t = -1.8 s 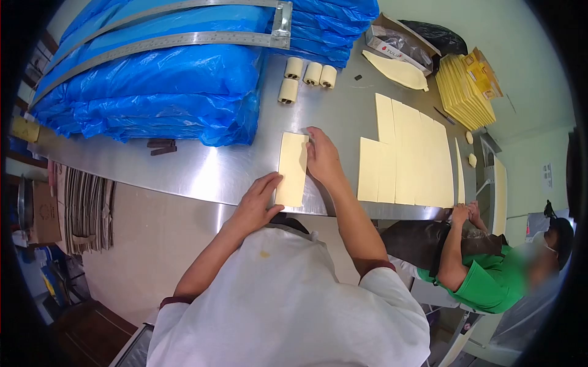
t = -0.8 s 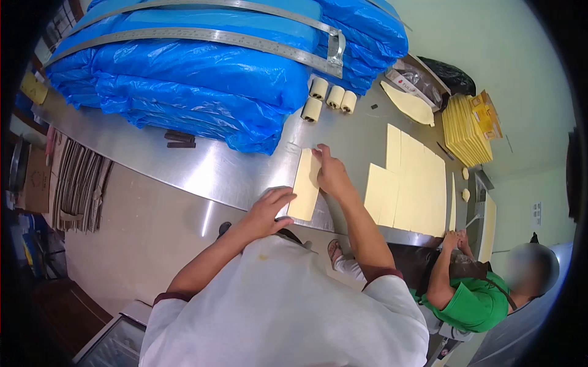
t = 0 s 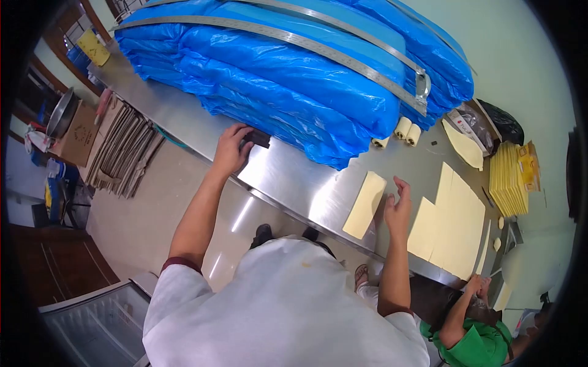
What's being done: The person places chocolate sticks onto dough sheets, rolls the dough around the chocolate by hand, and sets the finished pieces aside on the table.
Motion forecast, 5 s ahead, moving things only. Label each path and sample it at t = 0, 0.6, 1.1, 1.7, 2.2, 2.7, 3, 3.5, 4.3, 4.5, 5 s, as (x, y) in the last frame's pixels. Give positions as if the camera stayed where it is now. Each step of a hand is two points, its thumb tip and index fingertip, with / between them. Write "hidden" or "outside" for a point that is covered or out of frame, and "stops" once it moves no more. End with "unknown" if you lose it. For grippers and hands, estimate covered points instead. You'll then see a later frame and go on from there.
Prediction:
dark chocolate stick: (250, 139) (258, 146) (345, 230) (357, 232) (357, 231) (356, 232) (361, 233) (360, 233) (364, 223) (365, 224) (369, 227)
dark chocolate sticks: (255, 138) (262, 143) (345, 222) (353, 227) (358, 224) (360, 226) (367, 226) (397, 234) (404, 239) (404, 239) (395, 234)
left hand: (251, 145)/(251, 130) (250, 150)/(249, 144) (336, 224)/(336, 221) (346, 228)/(345, 224) (347, 226)/(347, 220) (346, 227)/(345, 222) (351, 226)/(350, 220) (348, 238)/(355, 231) (359, 219)/(360, 216) (357, 220)/(358, 216) (353, 229)/(358, 222)
right hand: (392, 196)/(397, 179) (388, 220)/(391, 210) (353, 235)/(354, 228) (366, 239)/(369, 235) (366, 237)/(368, 233) (364, 237)/(367, 233) (373, 236)/(377, 229) (394, 237)/(397, 235) (368, 229)/(371, 223) (359, 232)/(363, 223) (388, 242)/(395, 236)

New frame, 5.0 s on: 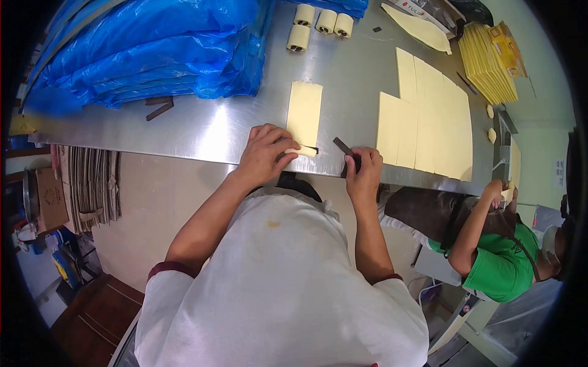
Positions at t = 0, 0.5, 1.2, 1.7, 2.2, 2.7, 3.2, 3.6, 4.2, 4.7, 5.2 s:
rectangular dough strip: (304, 119) (304, 119) (305, 118) (305, 117) (305, 118) (304, 112) (306, 102) (307, 97) (302, 86) (297, 79) (303, 84)
dark chocolate sticks: (346, 150) (301, 156) (303, 149) (296, 148) hidden hidden hidden hidden hidden hidden hidden
left hand: (294, 158)/(295, 148) (294, 159)/(296, 149) (295, 158)/(295, 145) (295, 158)/(295, 144) (295, 149)/(298, 138) (298, 142)/(296, 129) (301, 122)/(299, 110) (302, 109)/(299, 95) (306, 92)/(301, 73) (306, 91)/(298, 72) (291, 107)/(277, 80)
right hand: (349, 159)/(355, 150) (307, 161)/(309, 157) (307, 156)/(313, 144) (310, 159)/(308, 152) (309, 152)/(309, 141) (309, 142)/(308, 131) (309, 121)/(310, 109) (309, 109)/(311, 98) (313, 92)/(310, 82) (289, 51)/(309, 26) (286, 58)/(305, 39)

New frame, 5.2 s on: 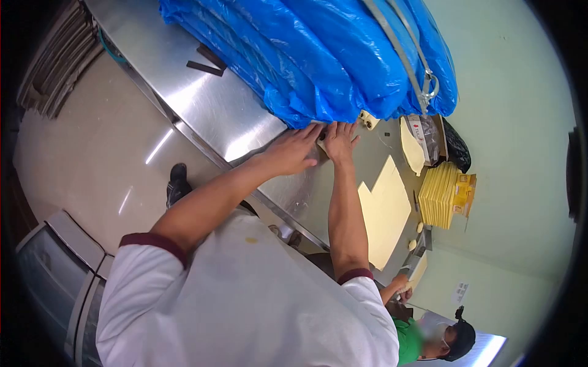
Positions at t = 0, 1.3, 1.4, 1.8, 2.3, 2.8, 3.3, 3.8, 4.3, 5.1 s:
rectangular dough strip: (324, 144) (328, 146) (328, 146) (330, 147) (364, 145) (359, 130) (357, 127) stops
left hand: (313, 160)/(320, 133) (318, 163)/(315, 127) (331, 163)/(323, 122) (339, 163)/(333, 121) (361, 164)/(382, 122) (349, 136)/(378, 123) (347, 133)/(374, 119) (283, 179)/(301, 158) (176, 163)/(180, 145) (236, 135)/(245, 127)
right hand: (330, 118)/(348, 113) (377, 149)/(378, 146) (372, 161)/(365, 155) (356, 165)/(346, 154) (380, 181)/(374, 167) (352, 182)/(354, 173) (349, 180)/(352, 173) (333, 174)/(335, 168) (205, 76)/(202, 63) (352, 131)/(369, 122)

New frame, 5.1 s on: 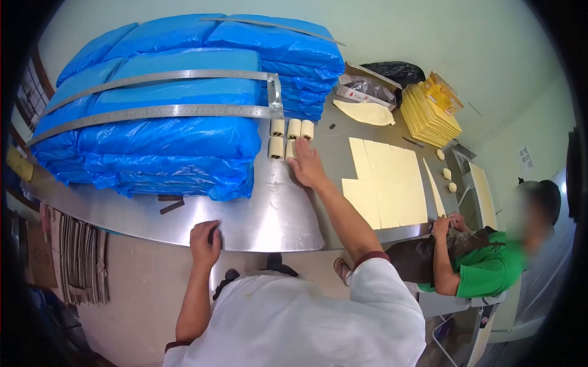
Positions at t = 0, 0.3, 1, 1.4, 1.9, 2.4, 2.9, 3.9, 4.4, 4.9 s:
rectangular dough strip: (352, 194) (352, 194) (352, 194) (352, 204) (357, 204) (300, 199) (295, 214) (289, 213) stops
left hand: (215, 232)/(216, 223) (215, 228)/(217, 223) (215, 228)/(216, 224) (215, 226)/(217, 223) (214, 228)/(216, 224) (217, 230)/(217, 224) (264, 238)/(259, 221) (281, 238)/(283, 233) (285, 239)/(286, 234) (285, 241)/(286, 236)
right hand: (291, 158)/(298, 140) (280, 161)/(287, 142) (325, 151)/(328, 138) (346, 177)/(343, 172) (360, 187)/(362, 178) (309, 221)/(310, 217) (290, 197)/(289, 189) (295, 193)/(286, 179) (303, 194)/(293, 177) (308, 194)/(300, 178)

